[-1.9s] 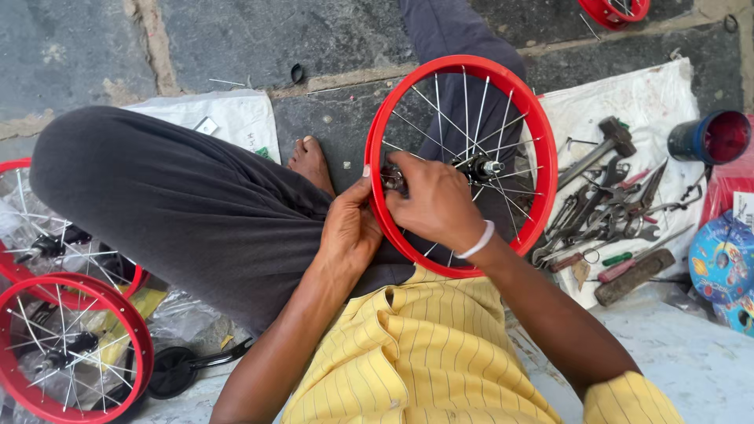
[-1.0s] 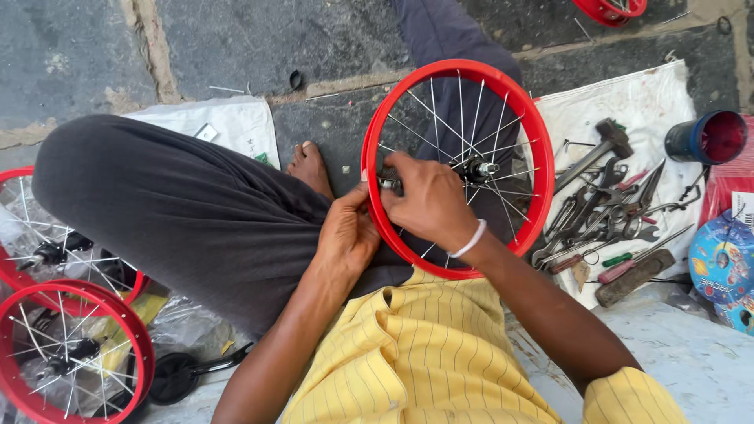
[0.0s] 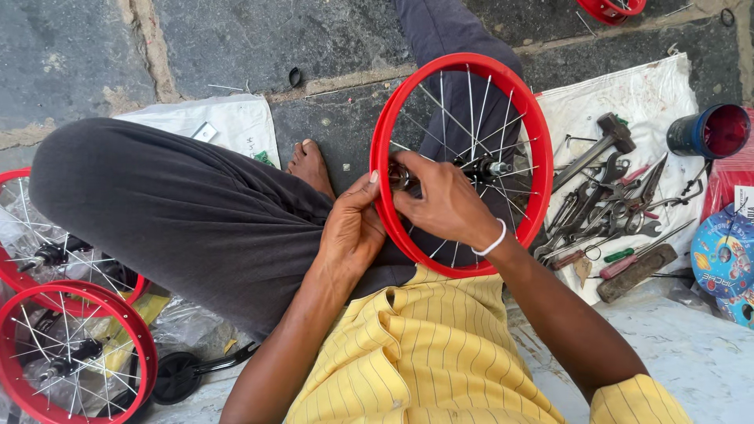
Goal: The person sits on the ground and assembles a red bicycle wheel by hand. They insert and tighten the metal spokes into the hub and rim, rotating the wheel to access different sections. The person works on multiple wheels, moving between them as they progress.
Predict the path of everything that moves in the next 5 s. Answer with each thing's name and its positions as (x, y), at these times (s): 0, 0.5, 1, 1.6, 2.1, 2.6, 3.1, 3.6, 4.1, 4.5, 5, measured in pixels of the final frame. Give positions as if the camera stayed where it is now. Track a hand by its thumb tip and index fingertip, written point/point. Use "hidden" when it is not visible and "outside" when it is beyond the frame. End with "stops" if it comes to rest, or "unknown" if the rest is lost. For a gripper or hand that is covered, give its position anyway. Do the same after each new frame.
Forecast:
red spoked bicycle wheel: (462, 165) (464, 169) (463, 164) (438, 164) (443, 174) (439, 175) (443, 176) (441, 169) (449, 175) (451, 172) (457, 167)
round metal spoke wrench: (399, 177) (394, 178) (393, 175) (405, 189) (388, 194) (376, 197) (378, 199) (385, 194) (382, 198) (390, 196) (384, 175)
left hand: (372, 179)/(384, 168) (368, 178)/(378, 171) (370, 179)/(380, 172) (355, 189)/(366, 194) (359, 187)/(369, 188) (356, 188)/(368, 188) (360, 188)/(374, 189) (362, 186)/(377, 188) (362, 187)/(375, 182) (355, 155)/(368, 177) (358, 175)/(372, 179)
right hand: (395, 191)/(392, 158) (390, 190)/(391, 162) (387, 190)/(382, 170) (395, 204)/(406, 187) (391, 204)/(389, 172) (374, 212)/(379, 191) (384, 212)/(374, 183) (395, 203)/(390, 178) (381, 207)/(381, 177) (387, 209)/(394, 198) (385, 187)/(382, 160)

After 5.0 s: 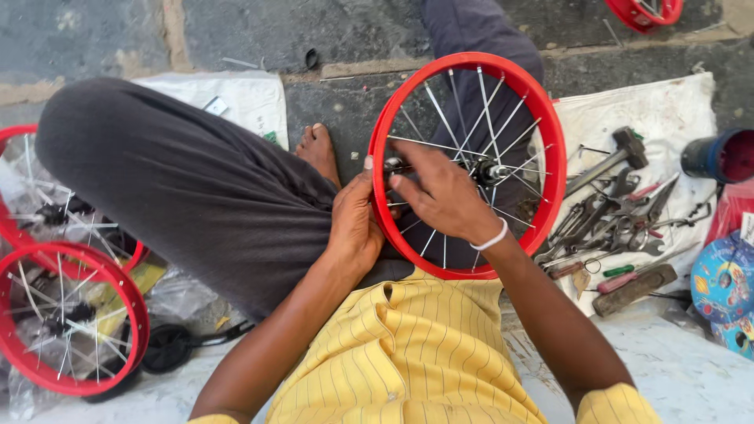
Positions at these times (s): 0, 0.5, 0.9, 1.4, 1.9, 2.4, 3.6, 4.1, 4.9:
red spoked bicycle wheel: (468, 166) (470, 165) (468, 169) (463, 171) (466, 172) (461, 178) (448, 184) (448, 185) (452, 179)
left hand: (368, 166)/(381, 171) (368, 165)/(381, 158) (371, 163)/(383, 163) (368, 164)/(381, 162) (366, 163)/(379, 168) (368, 131)/(387, 149) (366, 162)/(383, 168) (368, 160)/(383, 165) (362, 162)/(372, 161)
right hand: (396, 180)/(395, 152) (399, 187)/(400, 166) (399, 184)/(399, 162) (394, 176)/(398, 159) (395, 178)/(402, 166) (389, 188)/(396, 177) (395, 180)/(400, 171) (385, 173)/(392, 148) (390, 188)/(393, 173)

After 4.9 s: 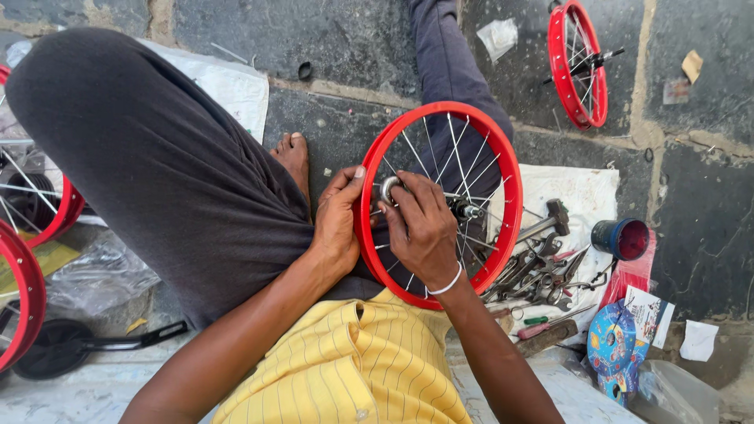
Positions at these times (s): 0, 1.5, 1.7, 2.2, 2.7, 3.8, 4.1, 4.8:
red spoked bicycle wheel: (439, 205) (443, 199) (449, 202) (446, 200) (453, 201) (452, 196) stops
left hand: (358, 171)/(366, 172) (362, 173)/(375, 184) (366, 176)/(379, 185) (366, 177)/(376, 183) (369, 177)/(381, 183) (365, 179)/(375, 182) stops
right hand: (386, 202)/(394, 188) (389, 200)/(395, 173) (397, 191)/(402, 173) (386, 205)/(389, 185) (397, 194)/(405, 167) (398, 191)/(392, 182) (395, 183)/(393, 174) (386, 194)/(398, 185)

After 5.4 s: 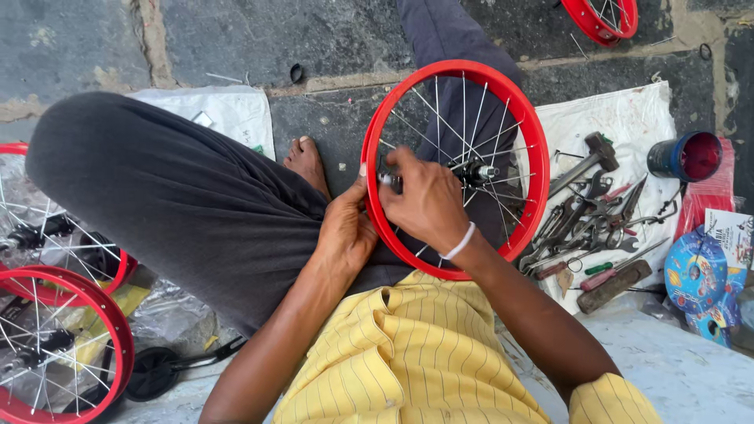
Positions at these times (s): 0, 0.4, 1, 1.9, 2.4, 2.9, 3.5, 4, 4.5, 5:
round metal spoke wrench: (389, 180) (391, 181) (384, 177) (388, 181) (389, 184) (391, 182) (412, 189) (384, 184) (381, 183) (380, 190)
left hand: (363, 175)/(375, 173) (366, 174)/(377, 170) (364, 177)/(375, 174) (365, 178)/(370, 171) (493, 279)/(504, 258) (424, 163)/(414, 152) (366, 179)/(382, 185) (364, 177)/(379, 181) stops
right hand: (389, 188)/(396, 163) (388, 185)/(396, 162) (391, 187)/(393, 170) (383, 190)/(385, 176) (384, 185)/(397, 181) (388, 190)/(400, 185) (410, 201)/(422, 176) (390, 188)/(389, 172) (392, 186)/(392, 179) (381, 200)/(377, 181)

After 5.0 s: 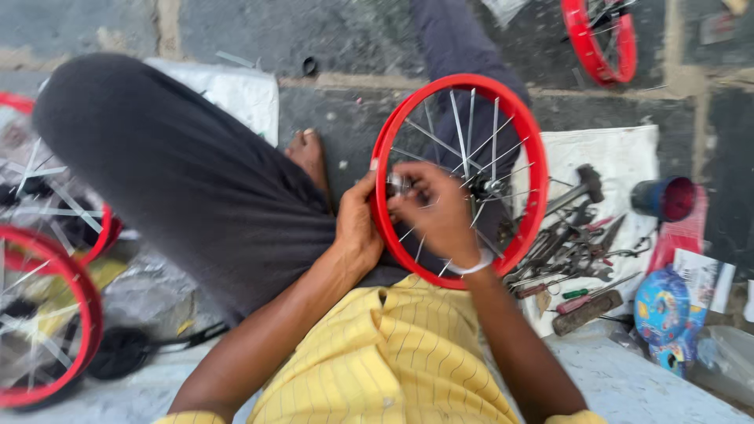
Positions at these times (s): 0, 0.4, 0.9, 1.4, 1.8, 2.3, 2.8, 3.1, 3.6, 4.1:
round metal spoke wrench: (399, 185) (411, 179) (406, 181) (408, 179) (407, 179) (408, 179) (402, 168) (400, 166) (401, 169) (398, 173)
right hand: (399, 195)/(398, 175) (406, 188)/(413, 171) (408, 195)/(410, 169) (410, 191)/(417, 175) (415, 190)/(421, 171) (405, 191)/(414, 179) (409, 182)/(414, 163) (401, 178)/(401, 154) (402, 185)/(404, 166) (400, 182)/(408, 163)

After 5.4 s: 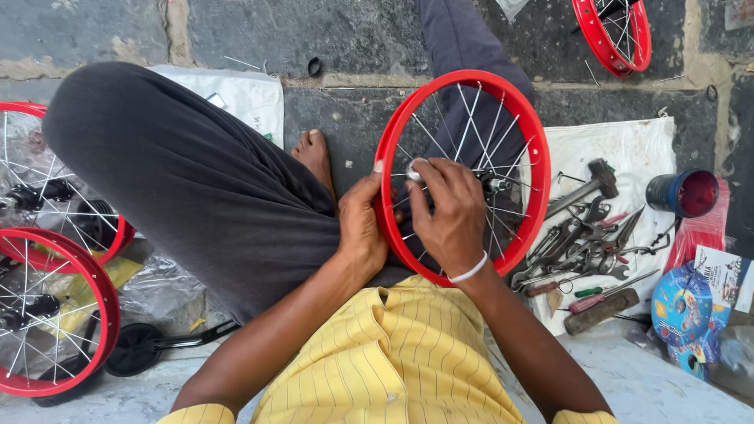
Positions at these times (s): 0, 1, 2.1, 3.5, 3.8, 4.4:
round metal spoke wrench: (417, 171) (402, 173) (407, 183) (419, 175) (410, 183) (409, 181)
left hand: (376, 174)/(386, 185) (382, 172)/(390, 185) (384, 178)/(396, 183) (375, 145)/(387, 169) (381, 180)/(388, 184) (388, 172)/(400, 176)
right hand: (418, 186)/(420, 165) (406, 170)/(405, 168) (417, 189)/(421, 173) (413, 187)/(423, 176) (410, 188)/(414, 172) (410, 179)/(413, 170)

